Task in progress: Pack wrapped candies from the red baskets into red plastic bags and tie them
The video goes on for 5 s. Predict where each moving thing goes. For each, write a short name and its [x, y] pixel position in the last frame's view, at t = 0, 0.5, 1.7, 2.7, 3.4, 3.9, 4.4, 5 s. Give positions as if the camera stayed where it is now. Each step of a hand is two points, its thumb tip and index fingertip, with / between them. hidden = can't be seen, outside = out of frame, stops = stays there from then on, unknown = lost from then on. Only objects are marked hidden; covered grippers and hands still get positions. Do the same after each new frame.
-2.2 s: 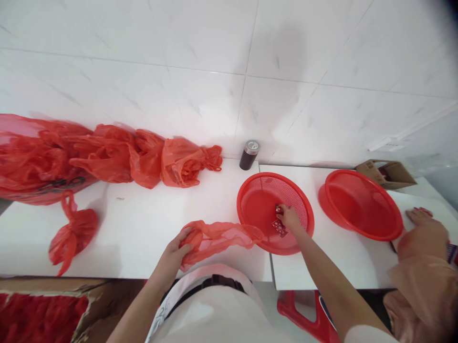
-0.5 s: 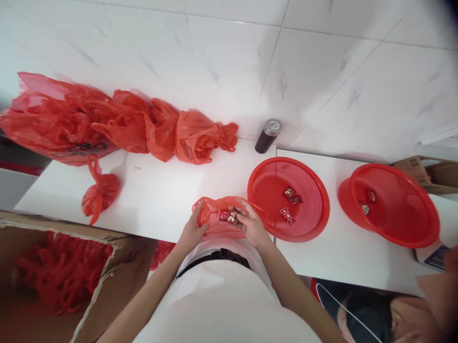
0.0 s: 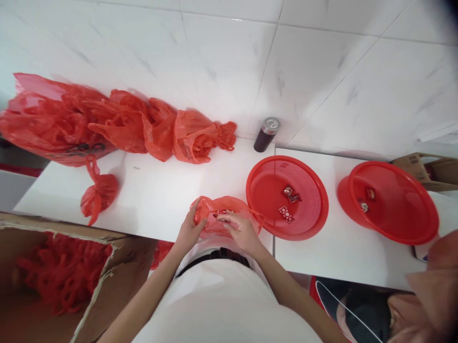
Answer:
red plastic bag: [225, 212] [224, 220] [224, 222] [220, 217] [212, 218] [213, 224] [218, 230] [210, 239]
handful of wrapped candies: [224, 213] [220, 220] [218, 222] [216, 223] [214, 220] [214, 221] [223, 230] hidden
small bunch of shiny wrapped candies: [291, 194] [291, 194] [290, 192] [221, 223] [223, 215] hidden hidden hidden
left hand: [206, 217]/[200, 199] [202, 224]/[188, 204] [201, 222]/[198, 208] [199, 220]/[192, 204] [193, 220]/[186, 204] [185, 236]/[185, 241] [165, 232]/[165, 240] unknown
right hand: [227, 222]/[220, 217] [277, 212]/[282, 203] [279, 199]/[286, 189] [225, 228]/[214, 213] [232, 222]/[226, 201] [252, 227]/[246, 218] [272, 217]/[273, 209] [213, 251]/[205, 242]

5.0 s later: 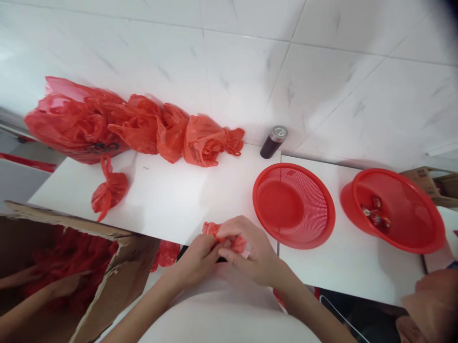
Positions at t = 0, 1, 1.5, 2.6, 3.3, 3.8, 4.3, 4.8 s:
red plastic bag: [223, 238] [221, 243] [223, 234] [225, 252] [223, 248] [223, 223] [193, 227] [168, 217]
right hand: [225, 250]/[219, 240] [224, 231]/[215, 226] [266, 212]/[269, 226] [243, 235]/[252, 242] [262, 229]/[269, 240] [245, 218]/[258, 228] [244, 213]/[245, 214] [241, 216]/[242, 220]

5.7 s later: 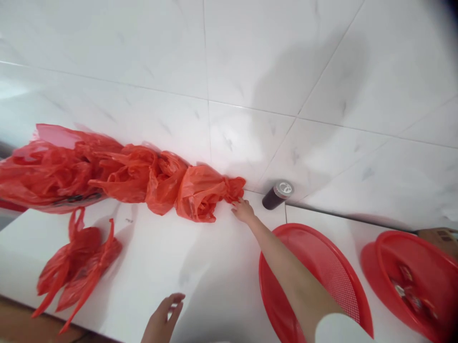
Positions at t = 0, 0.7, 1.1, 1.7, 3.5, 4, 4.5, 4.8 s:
red plastic bag: [234, 190] [234, 317] outside outside [222, 323] [282, 311] [216, 340] [201, 332]
red plastic basket: [315, 286] [315, 286] [315, 286] [315, 286] [315, 286] [346, 288] [451, 307] [451, 307]
red plastic basket: [418, 291] [418, 291] [418, 291] [418, 291] [437, 305] [426, 258] [283, 276] [310, 290]
handful of red candy packets: hidden hidden hidden hidden [408, 305] [418, 274] [285, 277] [308, 286]
left hand: [182, 303]/[185, 298] [225, 287]/[227, 274] [190, 311]/[192, 303] outside [214, 333]/[214, 287] outside/[297, 303] [193, 311]/[182, 282] [190, 320]/[174, 283]
right hand: [234, 210]/[232, 205] [254, 301]/[250, 283] outside/[281, 321] outside [388, 305]/[393, 301] [424, 317]/[422, 311] outside outside/[296, 337]

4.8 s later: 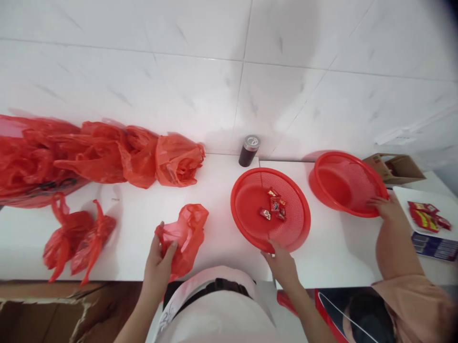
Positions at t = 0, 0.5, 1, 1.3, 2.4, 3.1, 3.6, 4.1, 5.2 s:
red plastic bag: [183, 238] [206, 236] [208, 218] [208, 219] [204, 226] stops
handful of red candy packets: [271, 210] [276, 210] [280, 210] [258, 211] [226, 225] [228, 218] [212, 226] [199, 235] [199, 234]
pair of red wrapped candies: [277, 197] [276, 200] [276, 202] [276, 202] [276, 202] [276, 202] [276, 202] hidden [259, 214]
left hand: [176, 238]/[162, 224] [186, 244]/[177, 223] [196, 242]/[189, 220] [201, 245]/[197, 224] [191, 248]/[176, 226] [188, 246]/[170, 227] stops

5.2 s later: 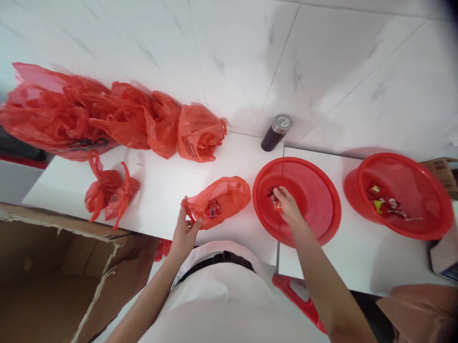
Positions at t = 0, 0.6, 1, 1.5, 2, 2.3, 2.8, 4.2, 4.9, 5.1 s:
red plastic bag: [218, 201] [215, 202] [215, 202] [213, 203] [211, 204] [209, 204] [208, 202] [168, 214] [137, 220] [141, 222]
handful of red candy packets: [213, 209] [211, 209] [210, 209] [210, 208] [209, 208] [208, 207] [207, 204] [160, 217] [121, 222] [140, 222]
pair of red wrapped candies: [276, 201] [246, 221] [201, 213] hidden hidden hidden hidden hidden hidden hidden
small red wrapped candy: [298, 219] [298, 219] [298, 219] [297, 216] [249, 205] [248, 199] hidden hidden hidden hidden
left hand: [201, 220]/[185, 199] [200, 218]/[183, 198] [198, 217]/[181, 197] [195, 218]/[177, 199] [191, 221]/[172, 203] [191, 222]/[171, 204] unknown
right hand: [274, 190]/[271, 193] [243, 211]/[240, 205] [247, 209]/[243, 200] [286, 214]/[290, 204] [248, 205]/[248, 201] [243, 199]/[241, 193] [240, 189]/[235, 185] [198, 217]/[203, 222] [196, 219]/[200, 222] [193, 225]/[197, 228]

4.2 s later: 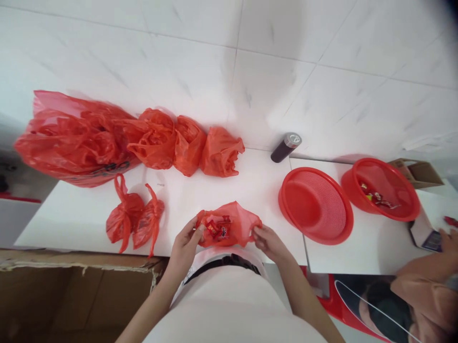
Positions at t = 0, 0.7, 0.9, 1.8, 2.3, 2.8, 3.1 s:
red plastic bag: [228, 226] [220, 233] [223, 234] [216, 233] [208, 246] [211, 241] [215, 241]
handful of red candy packets: [221, 230] [206, 237] [222, 234] [220, 235] hidden hidden hidden
left hand: [203, 223]/[201, 213] [190, 228]/[193, 214] [187, 233]/[190, 222] [178, 246]/[175, 250] [226, 249]/[231, 259] [216, 241]/[224, 249] [208, 239]/[214, 242]
right hand: [255, 225]/[255, 230] [273, 225]/[272, 227] [272, 230]/[272, 233] [274, 228]/[274, 225] [223, 254]/[212, 244] [225, 248]/[216, 239] [220, 229]/[211, 220]

